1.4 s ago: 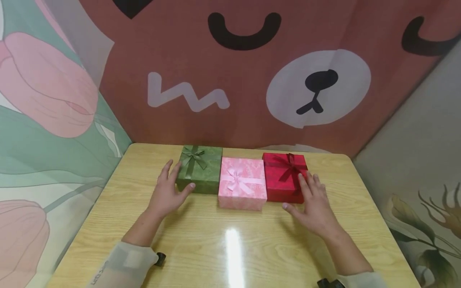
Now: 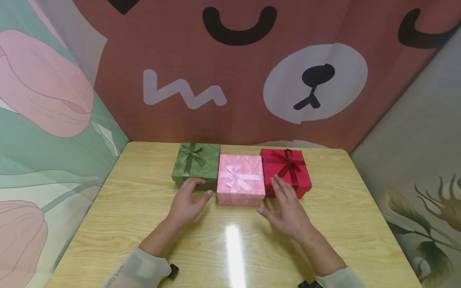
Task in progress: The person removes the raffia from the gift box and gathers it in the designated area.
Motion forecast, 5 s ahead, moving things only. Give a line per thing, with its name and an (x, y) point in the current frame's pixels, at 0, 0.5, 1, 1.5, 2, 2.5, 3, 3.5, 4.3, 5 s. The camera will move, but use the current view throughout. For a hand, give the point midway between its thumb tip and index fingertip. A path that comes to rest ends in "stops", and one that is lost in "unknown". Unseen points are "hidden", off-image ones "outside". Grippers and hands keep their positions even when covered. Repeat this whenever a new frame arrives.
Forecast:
pink gift box lid with bow: (241, 174) (241, 174) (241, 174) (241, 175) (241, 177) (241, 184) (242, 190) (242, 197) (242, 205) (242, 205)
pink gift box base: (241, 201) (241, 201) (241, 201) (241, 200) (241, 202) (241, 210) (241, 218) (242, 226) (242, 236) (242, 235)
left hand: (209, 188) (216, 190) (220, 191) (221, 191) (220, 193) (220, 200) (220, 208) (220, 217) (219, 227) (220, 213)
right hand: (267, 195) (265, 198) (262, 199) (263, 197) (263, 199) (264, 205) (264, 212) (267, 221) (269, 229) (266, 215)

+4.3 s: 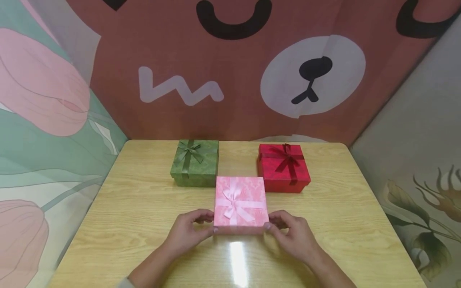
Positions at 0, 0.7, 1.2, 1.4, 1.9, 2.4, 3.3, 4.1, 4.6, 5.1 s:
pink gift box lid with bow: (241, 201) (241, 201) (241, 201) (241, 200) (242, 197) (240, 194) (225, 192) (206, 192) (194, 193) (184, 193)
pink gift box base: (241, 231) (242, 202) stops
left hand: (218, 223) (219, 209) (220, 209) (220, 208) (219, 205) (218, 201) (202, 200) (182, 201) (171, 203) (162, 202)
right hand: (268, 224) (265, 210) (263, 210) (263, 209) (264, 205) (264, 201) (250, 201) (233, 199) (222, 201) (213, 200)

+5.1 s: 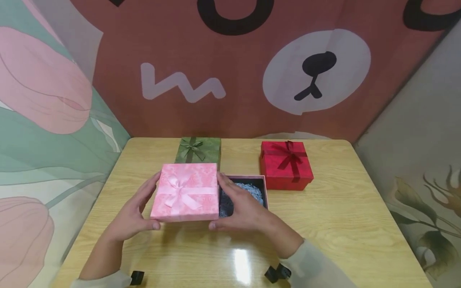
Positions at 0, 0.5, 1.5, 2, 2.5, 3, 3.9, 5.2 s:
pink gift box lid with bow: (186, 191) (185, 189) (184, 175) (183, 180) (178, 189) (173, 200) (170, 204) (169, 204)
left hand: (164, 200) (160, 194) (156, 184) (156, 193) (155, 204) (149, 213) (145, 217) (145, 203)
right hand: (215, 198) (212, 194) (207, 195) (203, 199) (200, 205) (195, 216) (191, 220) (183, 222)

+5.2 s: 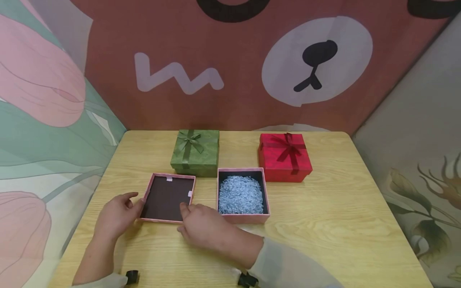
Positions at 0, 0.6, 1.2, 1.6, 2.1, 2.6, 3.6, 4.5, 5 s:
bunch of light blue raffia: (241, 195) (241, 195) (241, 195) (241, 195) (241, 195) (241, 195) (230, 195) (233, 199) (235, 197)
left hand: (142, 198) (166, 192) (195, 192) (210, 195) (218, 197) (223, 197) stops
right hand: (182, 216) (192, 204) (214, 194) (225, 192) (231, 191) (233, 193) (230, 201) (232, 208) (235, 204)

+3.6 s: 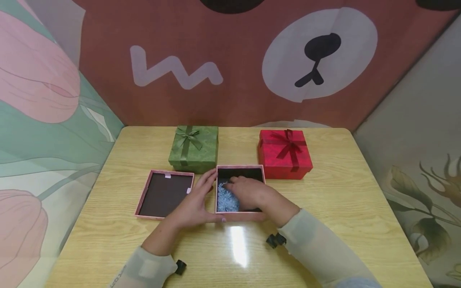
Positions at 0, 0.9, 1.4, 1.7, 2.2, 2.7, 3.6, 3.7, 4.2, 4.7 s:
bunch of light blue raffia: (229, 198) (231, 202) (233, 201) (237, 200) (239, 197) (242, 194) (260, 187) (264, 187) (281, 185) (299, 186)
right hand: (229, 198) (231, 206) (234, 202) (236, 200) (238, 197) (242, 191) (259, 187) (262, 187) (279, 187) (298, 184)

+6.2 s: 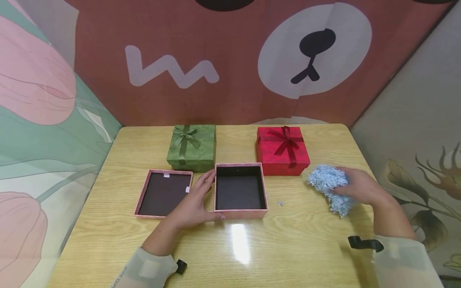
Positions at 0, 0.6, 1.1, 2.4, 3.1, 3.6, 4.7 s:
pink gift box base: (241, 190) (241, 190) (241, 190) (241, 190) (241, 190) (240, 188) (239, 174)
bunch of light blue raffia: (331, 186) (337, 189) (337, 191) (346, 191) stops
left hand: (223, 193) (223, 193) (223, 194) (223, 194) (224, 196) (225, 194) (222, 179)
right hand: (334, 179) (342, 184) (341, 184) (341, 178) (328, 169) (306, 161) (293, 151)

